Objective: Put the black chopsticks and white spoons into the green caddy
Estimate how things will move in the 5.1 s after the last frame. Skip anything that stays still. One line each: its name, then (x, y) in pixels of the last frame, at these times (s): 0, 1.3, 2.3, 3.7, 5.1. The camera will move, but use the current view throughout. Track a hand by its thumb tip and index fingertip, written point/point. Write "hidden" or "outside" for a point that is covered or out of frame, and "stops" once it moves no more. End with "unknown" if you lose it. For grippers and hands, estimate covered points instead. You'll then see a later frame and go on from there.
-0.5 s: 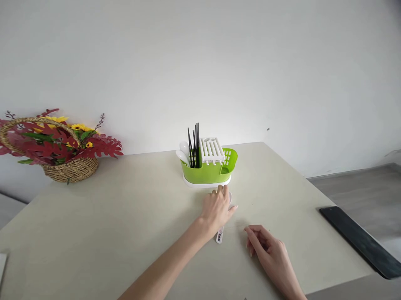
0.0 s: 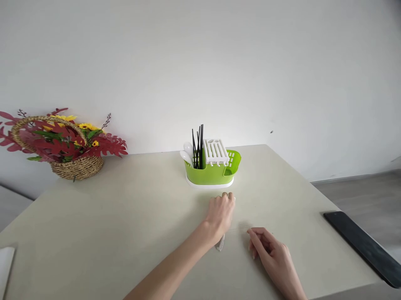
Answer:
white spoon: (224, 227) (191, 161) (190, 163) (187, 161) (195, 160)
left hand: (227, 208)/(231, 203) (190, 160)/(188, 158) (191, 164)/(195, 163) (177, 168)/(187, 153) (163, 192)/(164, 188)
right hand: (250, 233)/(248, 240) (249, 234)/(248, 240) (249, 233)/(248, 240) (249, 234)/(248, 241) (232, 181)/(240, 171)

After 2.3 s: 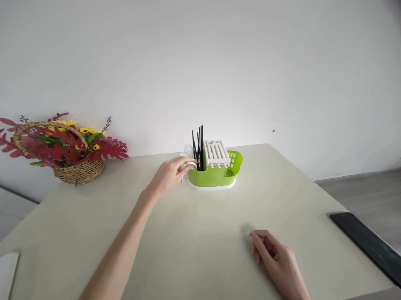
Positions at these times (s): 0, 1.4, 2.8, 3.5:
green utensil caddy: (214, 172) (214, 172) (219, 171) (254, 160)
left hand: (191, 167)/(195, 165) (177, 171)/(188, 155) (164, 195)/(166, 190) (164, 193)/(166, 191)
right hand: (252, 237)/(251, 243) (252, 237)/(252, 245) (234, 183)/(242, 172) (268, 169)/(279, 158)

